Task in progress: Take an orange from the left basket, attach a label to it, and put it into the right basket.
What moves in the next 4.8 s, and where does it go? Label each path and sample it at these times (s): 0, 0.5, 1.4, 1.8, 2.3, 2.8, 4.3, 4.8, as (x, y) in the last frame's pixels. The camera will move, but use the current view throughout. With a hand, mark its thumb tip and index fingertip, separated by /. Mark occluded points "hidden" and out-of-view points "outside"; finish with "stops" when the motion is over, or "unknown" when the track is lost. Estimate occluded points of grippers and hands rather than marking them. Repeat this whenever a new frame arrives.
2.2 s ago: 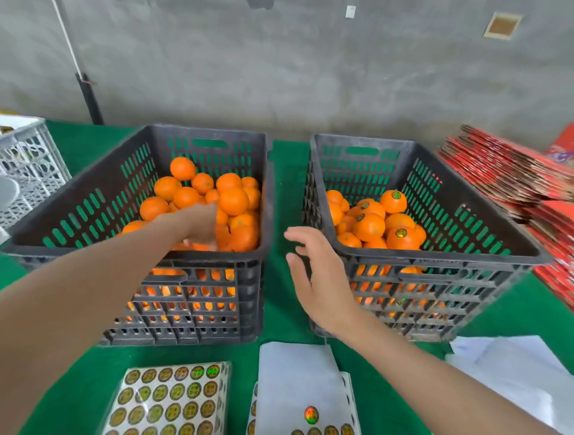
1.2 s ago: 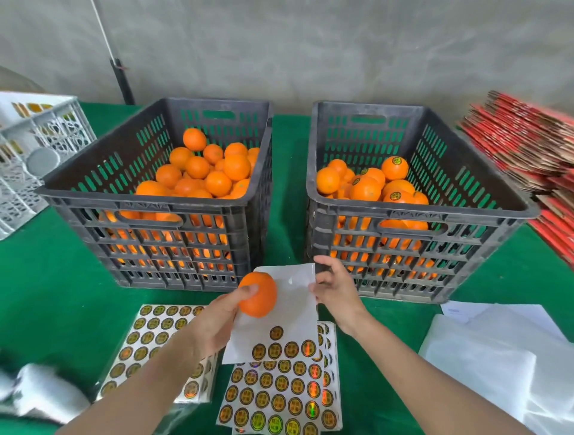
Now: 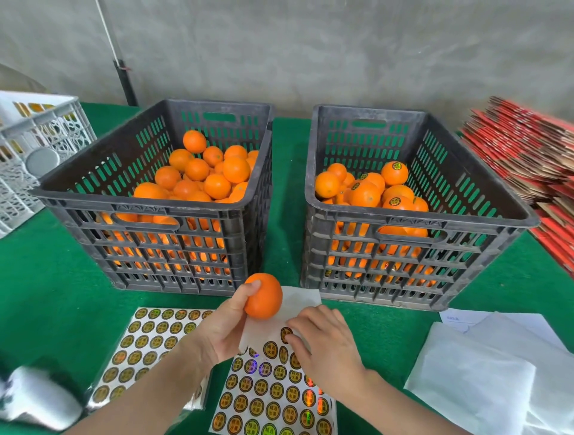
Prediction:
orange: (263, 296) (263, 294) (262, 313) (261, 306) (274, 301) (316, 240) (345, 174) (345, 174)
white label backing sheet: (280, 324) (284, 309) (276, 329) stops
round holographic sticker: (287, 335) (287, 319) (292, 331) (288, 309) (283, 302) (334, 238) hidden hidden
left hand: (273, 290)/(286, 304) (274, 297)/(281, 294) (272, 321)/(270, 308) (267, 313)/(268, 302) (275, 299)/(291, 292) (327, 220)/(328, 221) (186, 182)/(182, 177) (179, 213)/(169, 199)
right hand: (288, 341)/(290, 332) (284, 324)/(287, 316) (292, 330)/(293, 334) (290, 306)/(293, 311) (281, 296)/(288, 299) (304, 265)/(312, 206) (210, 182)/(205, 171) (217, 187)/(212, 184)

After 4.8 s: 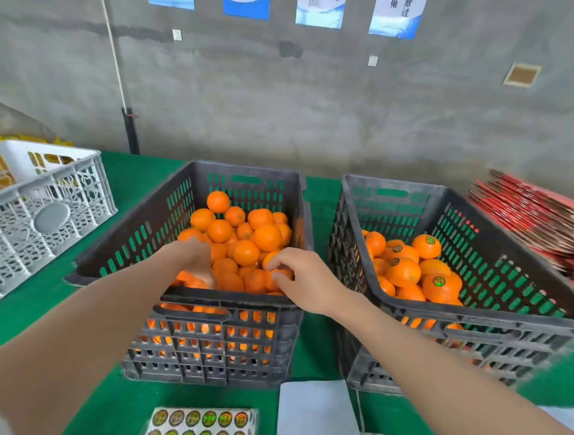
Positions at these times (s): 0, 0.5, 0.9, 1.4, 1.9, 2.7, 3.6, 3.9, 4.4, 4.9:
orange: hidden (275, 257) (346, 317) (314, 415) outside outside outside outside (369, 362) (394, 341)
white label backing sheet: (316, 413) (316, 413) (316, 413) outside (336, 409) (350, 415) outside stops
round holographic sticker: hidden hidden hidden hidden hidden outside outside (403, 430) (397, 380) (399, 350)
left hand: (215, 290)/(200, 271) (282, 232)/(262, 239) (373, 330)/(355, 274) (337, 421)/(312, 390) outside outside outside outside/(363, 413) (374, 345)/(371, 337) (381, 311)/(379, 303)
right hand: (272, 271)/(265, 267) (294, 276)/(293, 240) (355, 314)/(342, 293) (354, 398)/(361, 414) (366, 406)/(362, 398) outside (388, 433)/outside (411, 429)/(384, 415) (391, 367)/(397, 379) (402, 344)/(416, 312)

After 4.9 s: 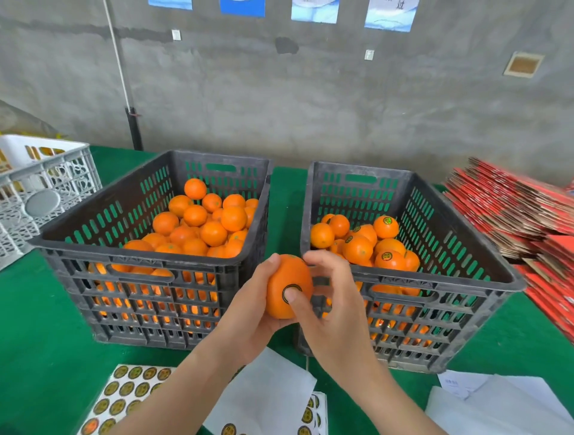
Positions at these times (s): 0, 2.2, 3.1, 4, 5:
orange: hidden (208, 196) (249, 334) (235, 358) (247, 361)
white label backing sheet: (263, 397) (263, 397) (263, 397) (263, 369) (282, 366)
round holographic sticker: hidden hidden outside (253, 411) (275, 402)
round holographic sticker: hidden hidden outside (232, 408) (254, 401)
round holographic sticker: hidden hidden outside (271, 414) hidden
left hand: (279, 262)/(296, 263) (221, 223)/(225, 184) (271, 348)/(261, 312) (249, 370)/(260, 355) (262, 359)/(274, 352)
right hand: (285, 284)/(296, 257) (251, 209)/(239, 196) (284, 345)/(276, 318) (273, 328)/(266, 319) (268, 403)/(269, 388)

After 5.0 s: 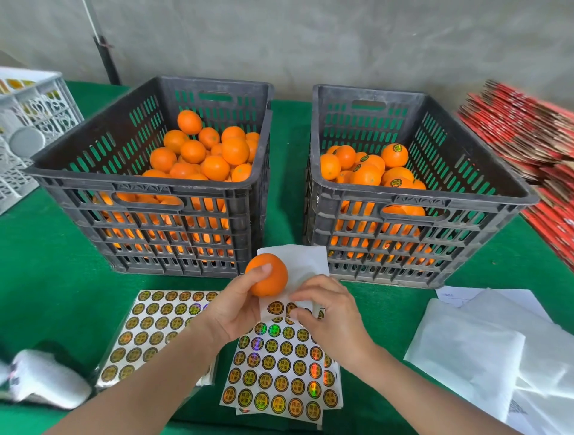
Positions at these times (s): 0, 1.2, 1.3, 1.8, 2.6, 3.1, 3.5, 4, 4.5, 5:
orange: (266, 275) (273, 287) (274, 286) (289, 257) (370, 139) (374, 145) stops
orange: hidden hidden hidden hidden hidden hidden hidden (219, 183) (263, 207) (255, 299)
white label backing sheet: (294, 285) (279, 324) (279, 324) (273, 303) (273, 303) (273, 303) (273, 303) (273, 303) (270, 313) (273, 318)
round holographic sticker: (292, 310) (283, 288) (283, 287) (295, 261) hidden hidden hidden hidden hidden hidden
round holographic sticker: (275, 308) hidden hidden (245, 325) hidden hidden hidden hidden (245, 328) (258, 337)
round holographic sticker: hidden (268, 344) (267, 344) (273, 336) hidden hidden hidden hidden (271, 339) (285, 348)
left hand: (281, 272)/(289, 270) (268, 257)/(292, 279) (268, 257)/(291, 279) (287, 224)/(308, 241) (343, 165)/(350, 159) (341, 156)/(345, 146) (216, 153)/(211, 155) (226, 188)/(219, 175) (269, 234)/(273, 186) (267, 294)/(250, 296)
right hand: (287, 311)/(287, 299) (282, 281)/(285, 287) (281, 277)/(283, 282) (280, 276)/(272, 221) (367, 141)/(372, 125) (350, 92)/(354, 74) (225, 156)/(220, 144) (253, 146)/(239, 136) (280, 281)/(276, 272) (278, 326)/(271, 303)

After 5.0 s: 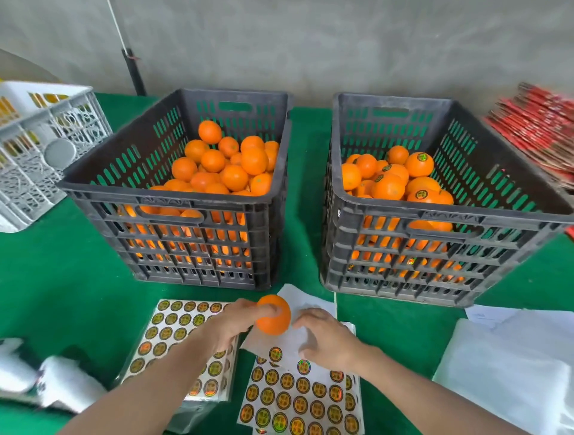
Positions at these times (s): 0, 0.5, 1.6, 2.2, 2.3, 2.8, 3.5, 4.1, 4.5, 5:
orange: (273, 314) (282, 303) (287, 300) (289, 287) (289, 284) (347, 198) (385, 156) hidden hidden hidden
white label backing sheet: (290, 332) (301, 314) (299, 323) (299, 323) (299, 323) (299, 323) (299, 323) (299, 323) (296, 318) (300, 310)
round holographic sticker: (275, 353) (302, 340) (312, 258) (300, 291) (300, 289) (363, 202) hidden hidden hidden hidden
round holographic sticker: (303, 367) hidden (305, 352) (305, 352) (305, 352) (305, 352) (305, 352) (305, 352) (305, 352) (316, 347)
left hand: (285, 310)/(267, 309) (292, 301)/(292, 307) (298, 297)/(302, 279) (290, 272)/(302, 270) (291, 272)/(302, 268) (346, 172)/(358, 181) (372, 173)/(376, 164) (367, 169)/(375, 176) (289, 297)/(273, 283) (305, 314)/(310, 314)
right hand: (296, 342)/(288, 317) (296, 331)/(298, 317) (297, 298)/(307, 257) (298, 285)/(303, 290) (296, 284)/(303, 285) (328, 218)/(348, 165) (381, 163)/(390, 141) (389, 132)/(381, 135) (318, 329)/(313, 326) (316, 333)/(313, 321)

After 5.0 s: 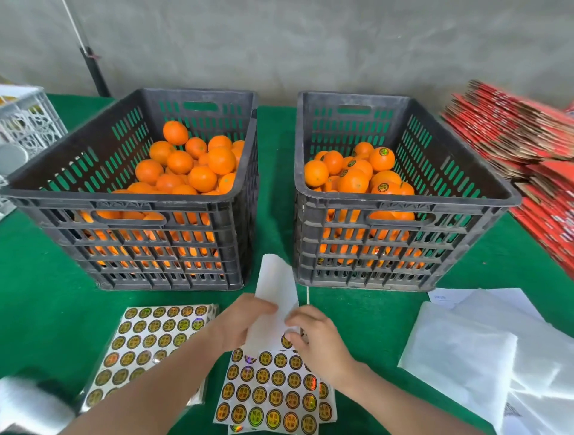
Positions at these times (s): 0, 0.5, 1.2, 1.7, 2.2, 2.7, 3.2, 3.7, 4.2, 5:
orange: (222, 161) (222, 161) (222, 161) (222, 161) (212, 140) (164, 121) (240, 162) (267, 174) (284, 176) (414, 187)
white label backing sheet: (272, 306) (271, 306) (287, 303) stops
round holographic sticker: (287, 341) (283, 332) (204, 129) (199, 122) (194, 115) (189, 108) (239, 146) (280, 153) (299, 160) hidden
left hand: (276, 310)/(281, 310) (271, 310)/(275, 310) (183, 175)/(187, 171) (210, 152)/(202, 154) (221, 144)/(208, 127) (158, 97)/(163, 84) (227, 133)/(251, 134) (261, 139)/(283, 148) (278, 143)/(299, 152) (333, 166)/(339, 158)
right hand: (287, 327)/(284, 316) (285, 333)/(283, 331) (225, 151)/(215, 132) (216, 157)/(214, 119) (215, 157)/(210, 119) (207, 121)/(200, 123) (247, 155)/(249, 162) (276, 160)/(279, 163) (291, 166)/(305, 126) (410, 191)/(406, 173)

